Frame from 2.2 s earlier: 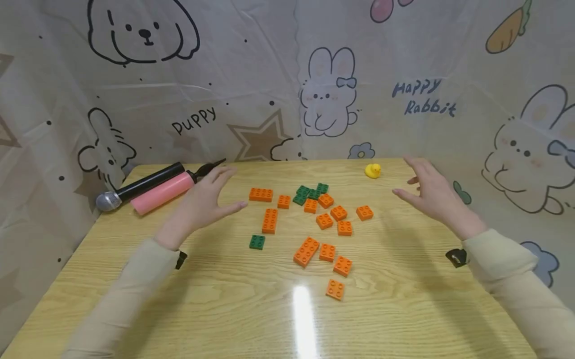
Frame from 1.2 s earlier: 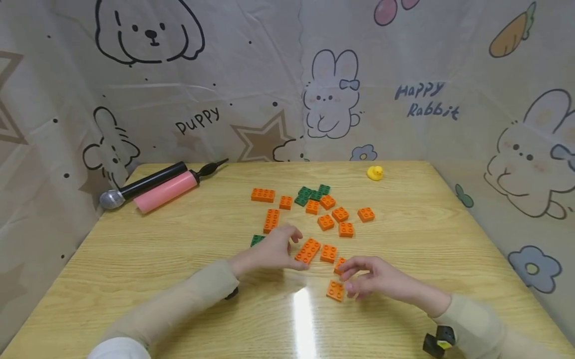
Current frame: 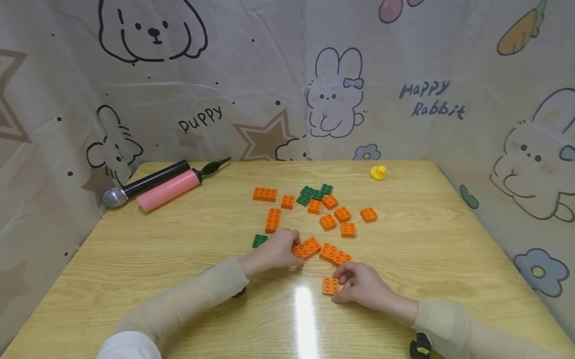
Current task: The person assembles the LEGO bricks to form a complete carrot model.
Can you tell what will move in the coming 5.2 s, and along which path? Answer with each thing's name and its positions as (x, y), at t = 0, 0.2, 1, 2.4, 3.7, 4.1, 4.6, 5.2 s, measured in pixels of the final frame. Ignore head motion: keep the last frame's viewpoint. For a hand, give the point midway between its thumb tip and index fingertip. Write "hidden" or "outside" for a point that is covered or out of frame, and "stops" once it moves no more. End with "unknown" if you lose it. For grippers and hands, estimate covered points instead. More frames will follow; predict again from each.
long orange brick: (306, 249) (304, 249) (324, 266) (326, 270) (322, 268) stops
small orange square brick: (341, 258) (340, 256) (340, 246) stops
left hand: (302, 254) (298, 252) (314, 269) (317, 273) (313, 270) (312, 258) (275, 219) (274, 225)
right hand: (331, 285) (329, 282) (327, 273) (332, 269) (327, 266) stops

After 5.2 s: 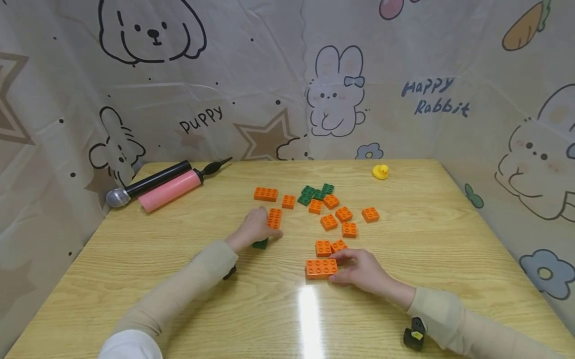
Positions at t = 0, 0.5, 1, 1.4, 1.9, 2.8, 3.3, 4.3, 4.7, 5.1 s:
long orange brick: (274, 219) (284, 218) (323, 235) (338, 255) (338, 260) stops
left hand: (275, 225) (280, 222) (314, 238) (326, 258) (326, 262) (327, 262) (328, 262) (308, 218) (264, 185) (264, 191)

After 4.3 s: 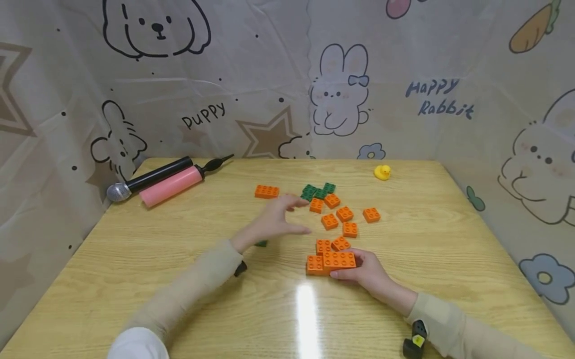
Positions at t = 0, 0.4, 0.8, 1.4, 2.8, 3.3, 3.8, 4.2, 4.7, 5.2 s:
long orange brick: (267, 191) (267, 191) (267, 191) (266, 193) (309, 258) stops
left hand: (308, 217) (265, 183) (265, 189) (266, 193) (305, 257) (305, 260) (306, 262) (306, 261) (308, 259) (323, 239)

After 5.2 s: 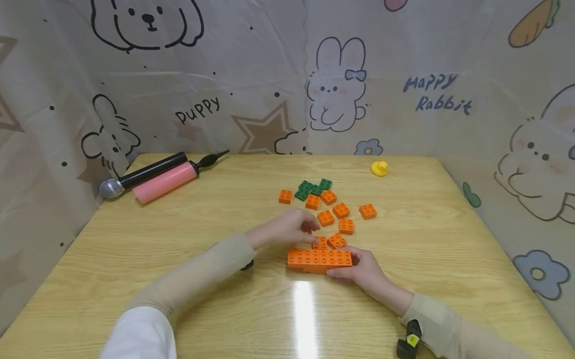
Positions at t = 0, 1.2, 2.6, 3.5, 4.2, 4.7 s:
small orange square brick: (320, 242) (304, 225) (296, 250) stops
left hand: (318, 235) (307, 225) (298, 251) (300, 252) (299, 255) (304, 255)

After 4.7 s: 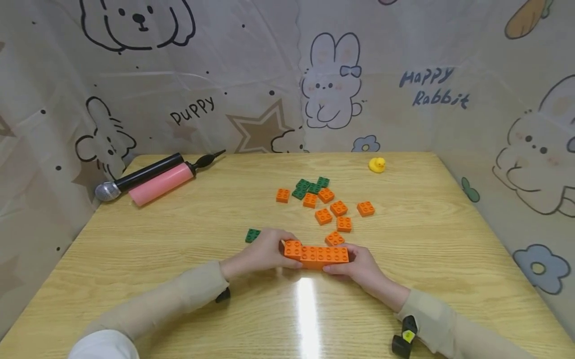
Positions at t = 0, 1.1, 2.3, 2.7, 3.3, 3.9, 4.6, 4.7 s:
long orange brick: (315, 266) (305, 258) stops
long orange brick: (332, 255) (320, 246) stops
long orange brick: (305, 256) (293, 247) stops
small orange square brick: (293, 248) (280, 242) stops
small orange square brick: (344, 224) (340, 213) stops
left hand: (302, 255) (293, 247) stops
right hand: (325, 256) (329, 234) (324, 241) (325, 242) (319, 242) stops

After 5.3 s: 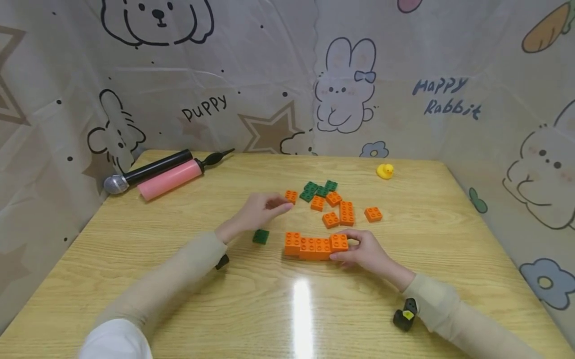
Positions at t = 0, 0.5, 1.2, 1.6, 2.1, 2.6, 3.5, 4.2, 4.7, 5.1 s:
small orange square brick: (291, 196) (291, 196) (290, 200) (303, 201) (309, 234) (307, 239) stops
left hand: (291, 205) (294, 195) (291, 197) (304, 202) (311, 232) (308, 238) (310, 241) (309, 241) (308, 241) (304, 244)
right hand: (328, 245) (329, 245) (329, 244) (329, 244) (328, 244) (328, 245) (328, 245) (337, 242) (340, 223) (329, 217)

